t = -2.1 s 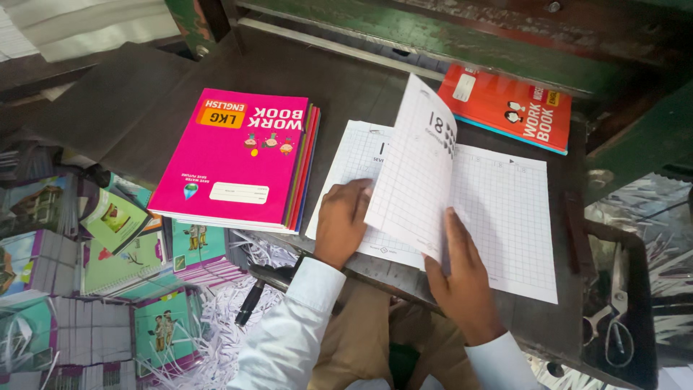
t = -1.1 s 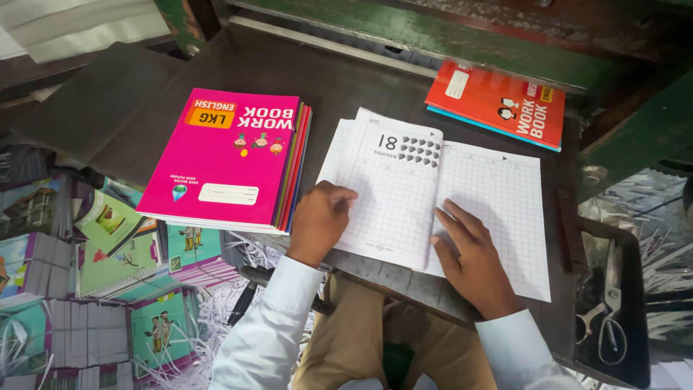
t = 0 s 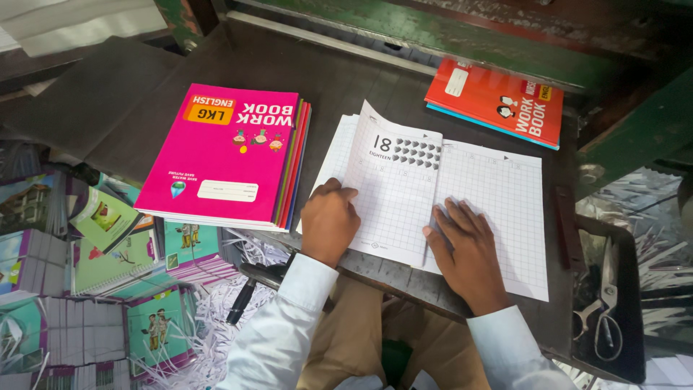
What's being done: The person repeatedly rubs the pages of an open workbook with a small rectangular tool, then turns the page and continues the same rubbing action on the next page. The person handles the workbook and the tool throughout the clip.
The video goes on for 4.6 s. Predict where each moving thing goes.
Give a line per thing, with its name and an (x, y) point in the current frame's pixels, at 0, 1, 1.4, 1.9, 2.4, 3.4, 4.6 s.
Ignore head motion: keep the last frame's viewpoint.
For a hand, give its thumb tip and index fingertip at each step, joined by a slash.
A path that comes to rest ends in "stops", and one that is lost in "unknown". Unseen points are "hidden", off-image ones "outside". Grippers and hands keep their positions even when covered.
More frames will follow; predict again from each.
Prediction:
dark brown rectangular tool: (567, 229) (567, 229) (567, 229) (570, 218) (529, 197) (421, 208) (420, 146)
left hand: (348, 204)/(354, 192) (402, 222)/(363, 213) (403, 228)/(372, 193) (400, 269)/(378, 191) (401, 267)/(379, 190) (409, 239)/(376, 192) (409, 239)/(376, 192)
right hand: (428, 232)/(437, 210) (438, 227)/(446, 205) (529, 218)/(544, 199) (566, 230)/(575, 215) (534, 218)/(531, 192) (452, 225)/(435, 211) (451, 168)/(437, 157)

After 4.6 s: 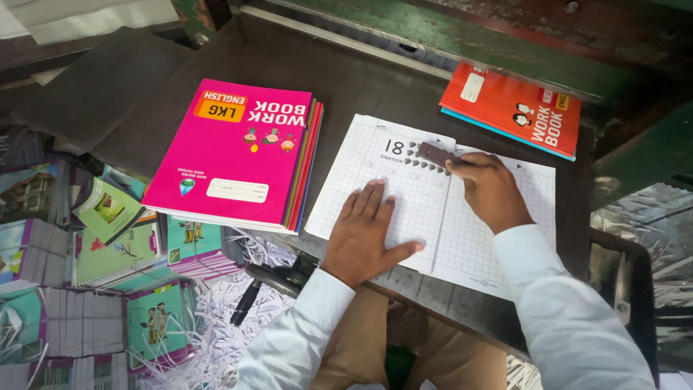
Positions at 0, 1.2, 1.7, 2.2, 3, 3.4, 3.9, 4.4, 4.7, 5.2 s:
dark brown rectangular tool: (447, 160) (449, 150) (446, 170) (444, 203) (440, 254) (438, 275) (440, 288) (491, 246) (568, 222) (582, 230)
left hand: (420, 247)/(387, 198) (404, 228)/(387, 198) (398, 225)/(386, 196) (395, 224)/(385, 196) stops
right hand: (463, 176)/(449, 164) (466, 163)/(458, 136) (466, 180)/(453, 162) (463, 210)/(446, 191) (461, 253)/(442, 233) (464, 273)/(439, 252) (470, 283)/(441, 260) (504, 255)/(497, 228) (558, 235)/(567, 216) (570, 239)/(575, 233)

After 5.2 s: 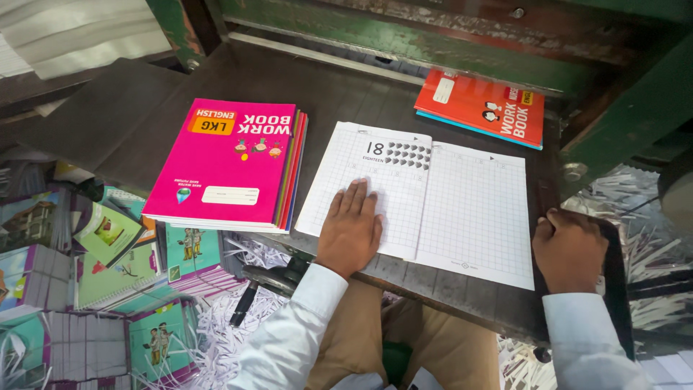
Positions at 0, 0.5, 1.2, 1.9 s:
right hand: (546, 224)/(550, 218) (520, 233)/(548, 212) (456, 265)/(522, 241) (454, 266)/(511, 236)

